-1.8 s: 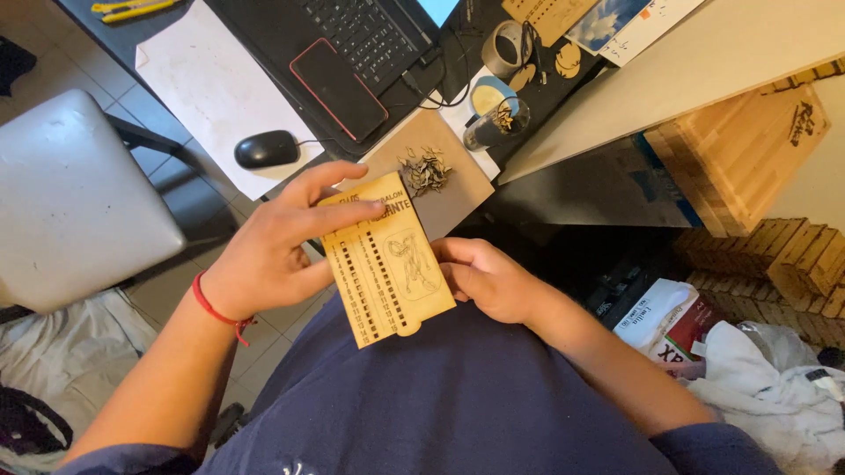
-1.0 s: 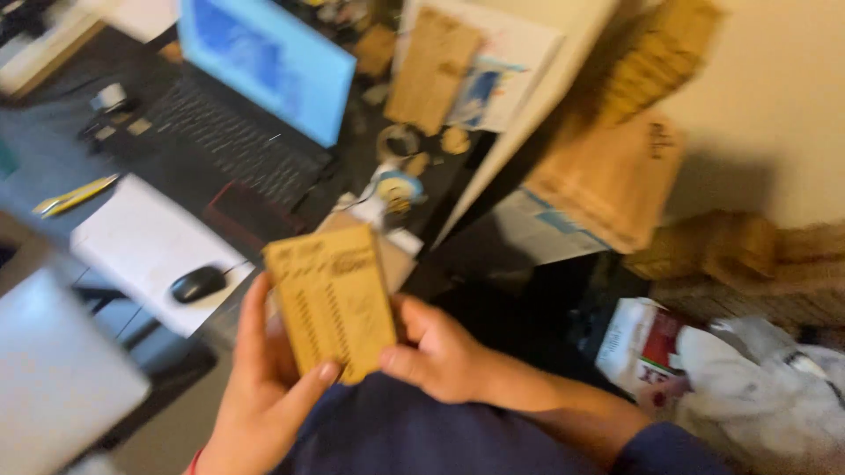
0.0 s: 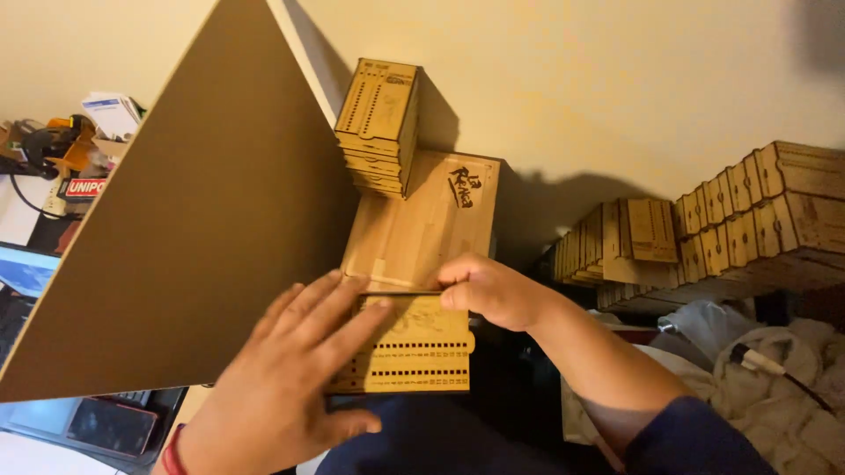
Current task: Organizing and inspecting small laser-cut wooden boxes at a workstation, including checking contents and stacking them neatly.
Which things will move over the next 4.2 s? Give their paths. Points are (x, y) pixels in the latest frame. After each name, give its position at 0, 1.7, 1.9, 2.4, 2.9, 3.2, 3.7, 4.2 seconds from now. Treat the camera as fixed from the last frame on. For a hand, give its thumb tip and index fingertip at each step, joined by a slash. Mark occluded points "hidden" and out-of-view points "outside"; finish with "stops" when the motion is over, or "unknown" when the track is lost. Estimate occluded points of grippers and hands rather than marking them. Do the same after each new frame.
laser-cut wooden box with engraved lid: (400, 343) hidden (326, 102) stops
left hand: (373, 413)/(381, 302) (421, 210)/(422, 140) (379, 335)/(378, 276) (338, 408)/(335, 362) (334, 427)/(336, 377) (326, 437)/(327, 388) (325, 442)/(325, 391) (340, 443)/(343, 391)
right hand: (442, 302)/(431, 312) (655, 254)/(645, 261) (648, 249)/(640, 255) (642, 255)/(636, 252) (628, 244)/(618, 248) (628, 235)/(615, 249) (627, 238)/(621, 242) (635, 248)/(624, 249)

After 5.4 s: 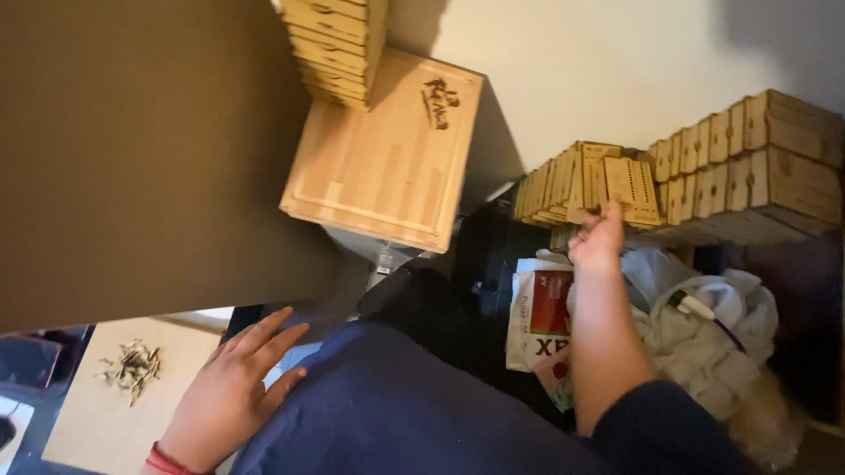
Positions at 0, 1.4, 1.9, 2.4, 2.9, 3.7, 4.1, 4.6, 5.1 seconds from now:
laser-cut wooden box with engraved lid: (629, 191) outside outside outside outside outside outside outside outside
small bunch of wooden pegs: hidden hidden hidden hidden hidden (120, 362) outside outside outside
left hand: (302, 372)/(304, 330) outside outside outside outside outside outside outside outside
right hand: (619, 196)/(601, 200) outside outside outside (95, 408)/(69, 402) (126, 367)/(120, 356) outside outside outside

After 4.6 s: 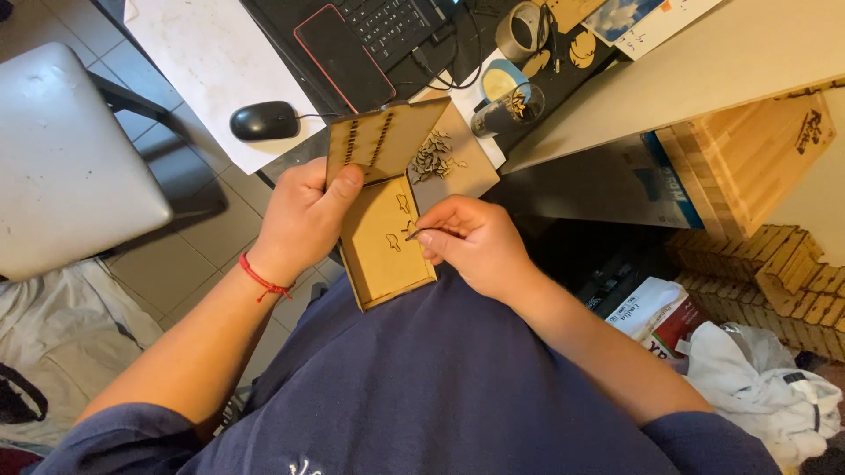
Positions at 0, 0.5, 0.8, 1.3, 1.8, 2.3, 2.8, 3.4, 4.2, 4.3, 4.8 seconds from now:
laser-cut wooden box with engraved lid: (384, 241) (389, 242) (390, 242) (391, 239) (392, 238) (403, 207) (394, 182) (475, 221) (757, 85) (842, 10) outside
small bunch of wooden pegs: (411, 232) (422, 245) (425, 247) (419, 249) (418, 244) (439, 229) hidden hidden hidden hidden hidden
left hand: (356, 165)/(339, 207) (372, 162)/(354, 211) (369, 167)/(350, 212) (365, 161)/(353, 206) (371, 162)/(361, 204) (356, 177)/(409, 140) (378, 186)/(359, 100) (495, 239)/(497, 180) outside outside outside
right hand: (422, 240)/(420, 224) (438, 253)/(430, 242) (444, 254)/(430, 245) (505, 238)/(498, 231) (446, 241)/(420, 221) (441, 190)/(422, 214) (464, 171)/(442, 201) (593, 254)/(577, 244) outside outside outside

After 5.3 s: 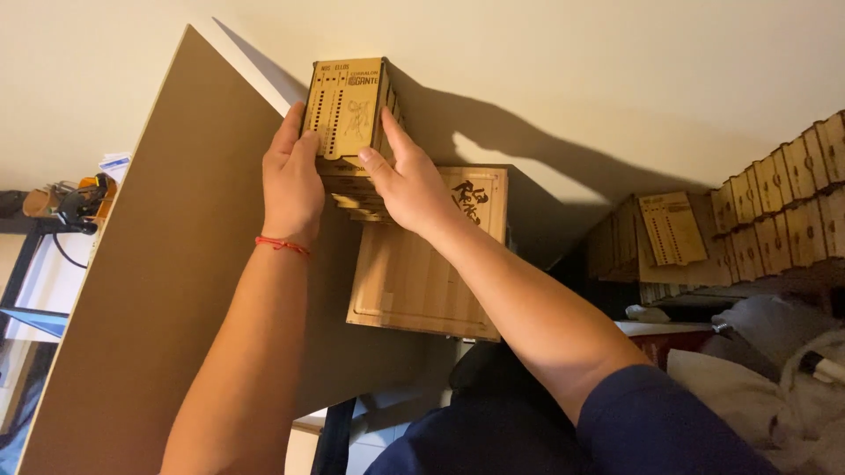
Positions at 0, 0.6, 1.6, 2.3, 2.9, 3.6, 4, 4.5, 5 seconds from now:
laser-cut wooden box with engraved lid: (346, 111) (325, 115) (325, 115) hidden hidden hidden hidden hidden hidden
laser-cut wooden box with engraved lid: (671, 228) (671, 228) (641, 224) outside outside outside outside outside outside
left hand: (316, 137)/(304, 103) (368, 363)/(364, 320) (370, 439)/(375, 416) outside outside outside outside outside outside
right hand: (362, 148)/(386, 109) (625, 261)/(620, 254) (660, 261)/(679, 277) outside outside outside outside outside outside

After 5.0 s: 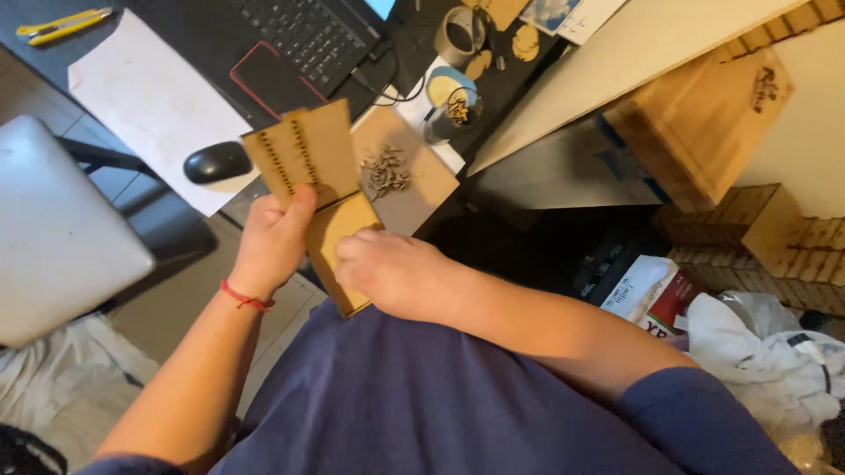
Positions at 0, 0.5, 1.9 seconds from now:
laser-cut wooden box with engraved lid: (346, 251) (314, 272) (324, 261)
left hand: (310, 185)/(307, 228) (243, 216)/(253, 258) (273, 203)/(266, 243)
right hand: (357, 268)/(359, 289) (422, 178)/(407, 153) (350, 255)/(339, 252)

